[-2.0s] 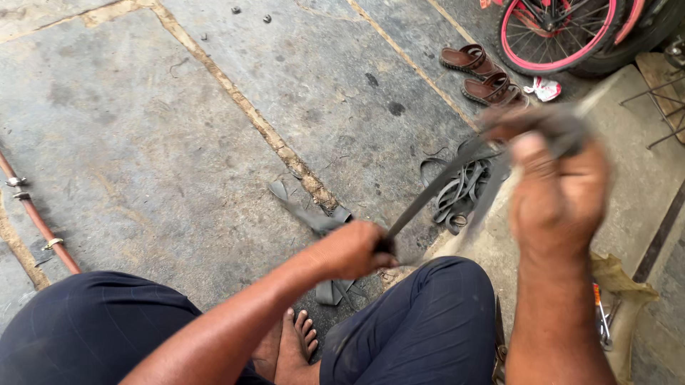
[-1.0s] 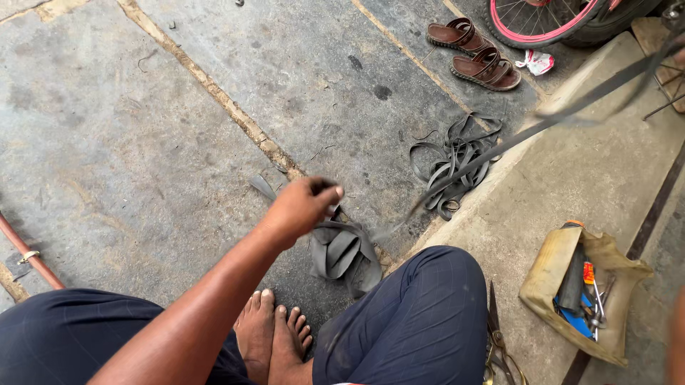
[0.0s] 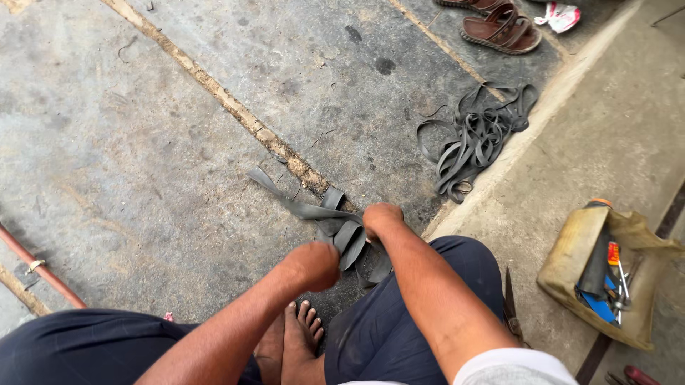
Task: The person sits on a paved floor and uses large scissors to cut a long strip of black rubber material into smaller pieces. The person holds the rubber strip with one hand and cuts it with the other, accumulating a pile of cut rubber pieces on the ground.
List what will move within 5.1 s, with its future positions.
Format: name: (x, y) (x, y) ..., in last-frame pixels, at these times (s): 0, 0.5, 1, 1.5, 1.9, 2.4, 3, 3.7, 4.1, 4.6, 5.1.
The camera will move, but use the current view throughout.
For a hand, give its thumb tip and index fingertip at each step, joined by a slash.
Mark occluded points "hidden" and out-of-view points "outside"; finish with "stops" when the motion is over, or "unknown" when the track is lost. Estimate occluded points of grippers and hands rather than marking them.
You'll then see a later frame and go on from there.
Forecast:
wide black rubber strip: (340, 230) (342, 229) (352, 215) (365, 166) (354, 222) (388, 206) (374, 205) (381, 190) (379, 176) (353, 195) (387, 173)
left hand: (331, 269)/(325, 266) (342, 276)/(331, 254) (366, 246)/(355, 235) (374, 225)/(365, 197) (367, 237)/(352, 197) (368, 269)/(365, 266) (373, 265)/(378, 245) (378, 266)/(381, 263) (371, 262)/(367, 261) (344, 203)/(344, 197) (337, 192)/(336, 175)
right hand: (369, 241)/(374, 224) (352, 197)/(352, 203) (382, 134)/(382, 135) (397, 122)/(403, 131) (368, 197)/(367, 210) (453, 76)/(448, 91) (381, 151)/(369, 151) (433, 84)/(416, 93) (450, 6)/(435, 36) (354, 228)/(352, 225) (511, 268)/(525, 265)

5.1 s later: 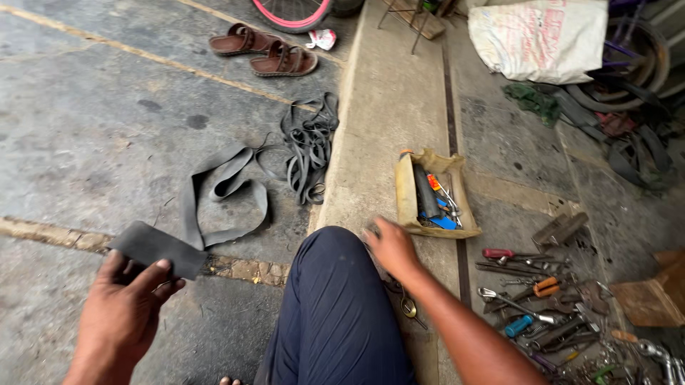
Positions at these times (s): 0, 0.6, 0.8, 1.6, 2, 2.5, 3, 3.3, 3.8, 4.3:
wide black rubber strip: (190, 219) (183, 222) (186, 223) (160, 241) (168, 240) (167, 241) (159, 240) (159, 241) (160, 244) (164, 245)
large brass-handled scissors: (400, 292) (393, 274) (400, 277) (216, 341) (200, 344) (204, 338) stops
left hand: (160, 262)/(154, 246) (149, 268)/(144, 244) (146, 263)/(147, 254) (146, 272)/(140, 245) (162, 273)/(155, 248) (162, 272)/(156, 243) (159, 276)/(150, 237) (159, 276)/(152, 240) (162, 276)/(159, 245) (162, 272)/(163, 248)
right hand: (367, 234)/(375, 225) (407, 302)/(407, 274) (405, 301)/(414, 283) (246, 365)/(248, 339) (219, 360)/(237, 334) (223, 356)/(240, 332) (224, 356)/(238, 335) (223, 358)/(239, 334) (225, 357)/(241, 336) (230, 352)/(244, 336)

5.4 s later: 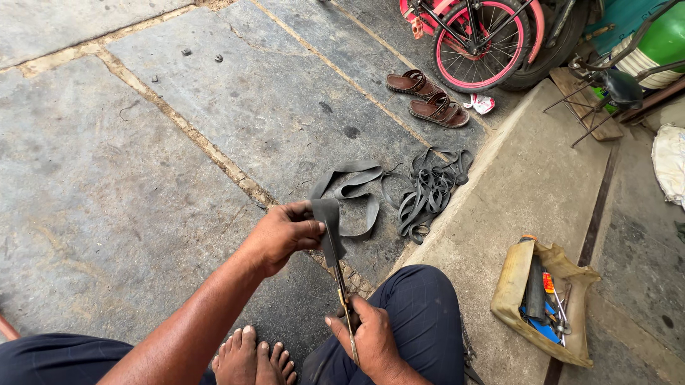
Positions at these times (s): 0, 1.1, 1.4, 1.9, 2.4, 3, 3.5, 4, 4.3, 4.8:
left hand: (322, 227)/(324, 207) (328, 244)/(333, 218) (320, 227)/(325, 209) (324, 235)/(320, 213) (328, 243)/(336, 217) (327, 243)/(325, 215) (330, 241)/(333, 216) (323, 238)/(330, 212) (328, 243)/(334, 216) (328, 244)/(333, 217)

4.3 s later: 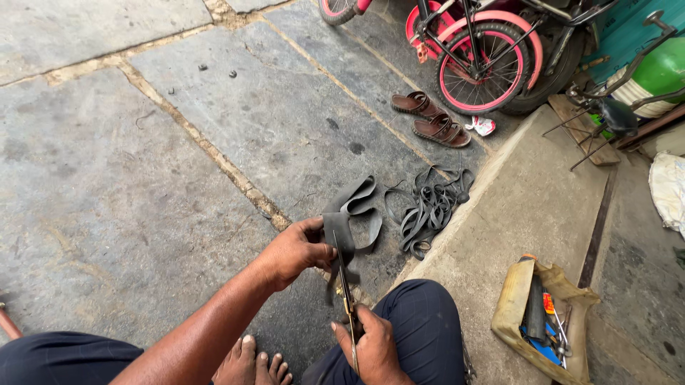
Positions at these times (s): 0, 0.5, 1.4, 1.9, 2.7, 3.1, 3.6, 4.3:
wide black rubber strip: (340, 228) (341, 228) (337, 226) (339, 228) (337, 227) (326, 224) (312, 221) (312, 225)
large brass-handled scissors: (347, 304) (347, 304) (347, 303) (347, 303) (345, 302) (337, 300) (327, 296) (331, 299)
left hand: (332, 253)/(339, 227) (333, 254)/(338, 228) (330, 247)/(336, 227) (331, 254)/(335, 229) (330, 248)/(332, 226) (316, 237)/(325, 221) (304, 237)/(309, 209) (304, 241)/(310, 213)
right hand: (334, 324)/(344, 314) (331, 325)/(342, 317) (334, 325)/(343, 319) (332, 325)/(342, 316) (332, 324)/(343, 320) (326, 322)/(339, 317) (319, 321)/(328, 297) (321, 329)/(331, 303)

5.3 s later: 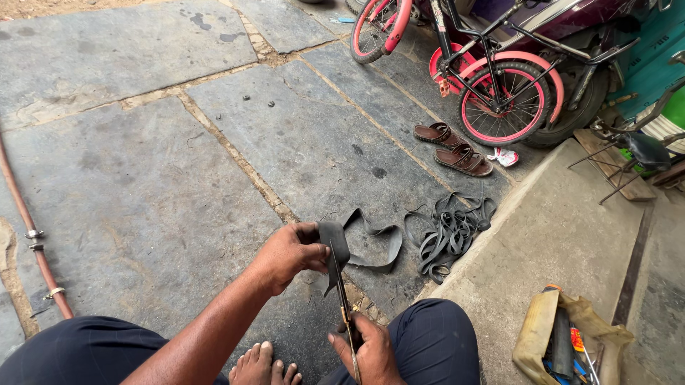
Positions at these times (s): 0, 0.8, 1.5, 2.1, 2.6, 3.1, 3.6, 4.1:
left hand: (327, 250)/(333, 238) (330, 259)/(328, 232) (332, 260)/(329, 234) (333, 262)/(330, 235) (332, 260)/(337, 239) (328, 248)/(333, 229) (331, 259)/(333, 237) (335, 261)/(335, 240)

